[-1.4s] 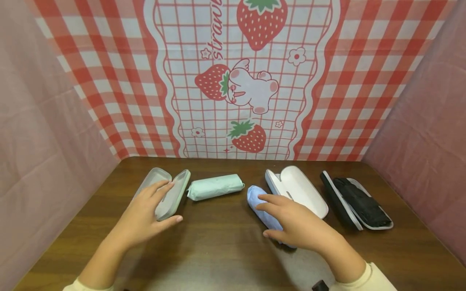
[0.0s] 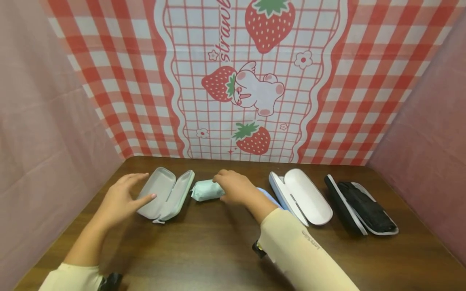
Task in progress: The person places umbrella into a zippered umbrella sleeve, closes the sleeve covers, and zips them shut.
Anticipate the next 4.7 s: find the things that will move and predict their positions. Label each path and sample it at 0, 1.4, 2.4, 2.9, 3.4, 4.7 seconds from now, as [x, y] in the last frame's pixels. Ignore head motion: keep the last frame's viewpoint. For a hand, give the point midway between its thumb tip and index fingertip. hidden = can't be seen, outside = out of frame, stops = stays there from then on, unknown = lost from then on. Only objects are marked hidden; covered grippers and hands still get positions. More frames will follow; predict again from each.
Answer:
mint green zippered case: [166, 195] [166, 195] [161, 195] [162, 196] [168, 198] [178, 202]
mint green folded umbrella: [217, 188] [219, 188] [198, 178] [194, 181] [191, 190] [194, 206]
left hand: [158, 184] [149, 181] [151, 187] [154, 185] [165, 182] [179, 188]
right hand: [222, 189] [212, 187] [204, 178] [200, 181] [196, 190] [192, 210]

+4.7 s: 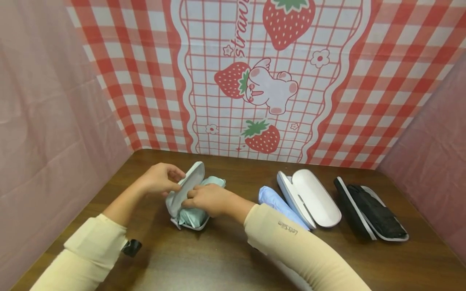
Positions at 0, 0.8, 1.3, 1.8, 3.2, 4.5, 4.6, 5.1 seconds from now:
mint green zippered case: [191, 198] [198, 201] [207, 200] [207, 198] [208, 201] stops
left hand: [187, 183] [201, 192] [213, 205] [213, 214] [197, 195] [203, 201] stops
right hand: [199, 206] [231, 176] [239, 179] [229, 177] [232, 196] [226, 199] stops

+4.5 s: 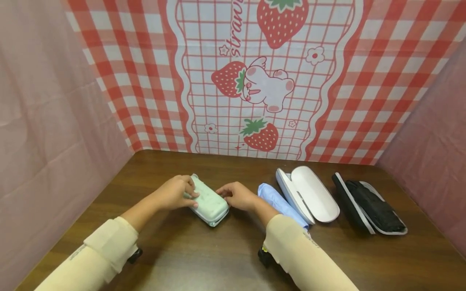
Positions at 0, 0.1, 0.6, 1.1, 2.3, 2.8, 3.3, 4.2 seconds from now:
left hand: [203, 199] [203, 199] [203, 200] [203, 200] [211, 199] [215, 198] [219, 201] [225, 200]
right hand: [226, 196] [226, 196] [225, 195] [227, 195] [238, 213] [242, 209] [241, 210] [245, 208]

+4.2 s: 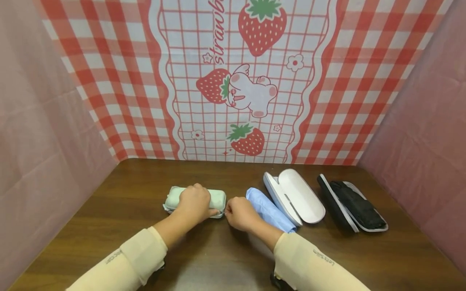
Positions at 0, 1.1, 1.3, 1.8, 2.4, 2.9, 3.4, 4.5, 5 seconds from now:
left hand: [213, 206] [200, 200] [203, 200] [204, 203] [202, 209] [204, 212] [205, 212] [214, 209] [217, 205]
right hand: [233, 213] [235, 209] [230, 208] [231, 198] [216, 214] [218, 215] [216, 214] [224, 224] [223, 223]

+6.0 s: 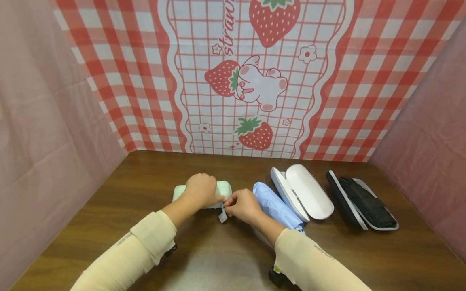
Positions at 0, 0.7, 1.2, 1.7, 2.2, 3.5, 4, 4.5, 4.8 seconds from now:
mint green zippered case: [202, 195] [199, 196] [186, 192] [182, 189] stops
light blue zippered case: [302, 192] [302, 192] [302, 192] [302, 192] [302, 192] [301, 193] [299, 195] [296, 201] [288, 205]
light blue folded umbrella: [279, 208] [279, 208] [279, 208] [279, 208] [279, 208] [280, 213] [272, 217] [265, 205] [273, 203]
left hand: [221, 193] [222, 193] [200, 200] [193, 197] [229, 195] [273, 193] [268, 194] [264, 184] [273, 180]
right hand: [230, 208] [237, 208] [256, 209] [296, 198] [317, 188] [321, 185] [320, 183] [316, 190] [308, 195]

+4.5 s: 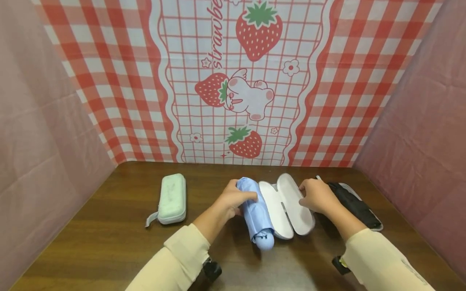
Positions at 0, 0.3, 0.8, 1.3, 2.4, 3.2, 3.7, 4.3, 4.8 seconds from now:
light blue zippered case: [285, 206] [278, 211] [270, 213] [270, 213] [262, 217] [259, 222] stops
right hand: [304, 195] [297, 200] [290, 202] [287, 199] [254, 216] [275, 216] [275, 221] [278, 219] [288, 242]

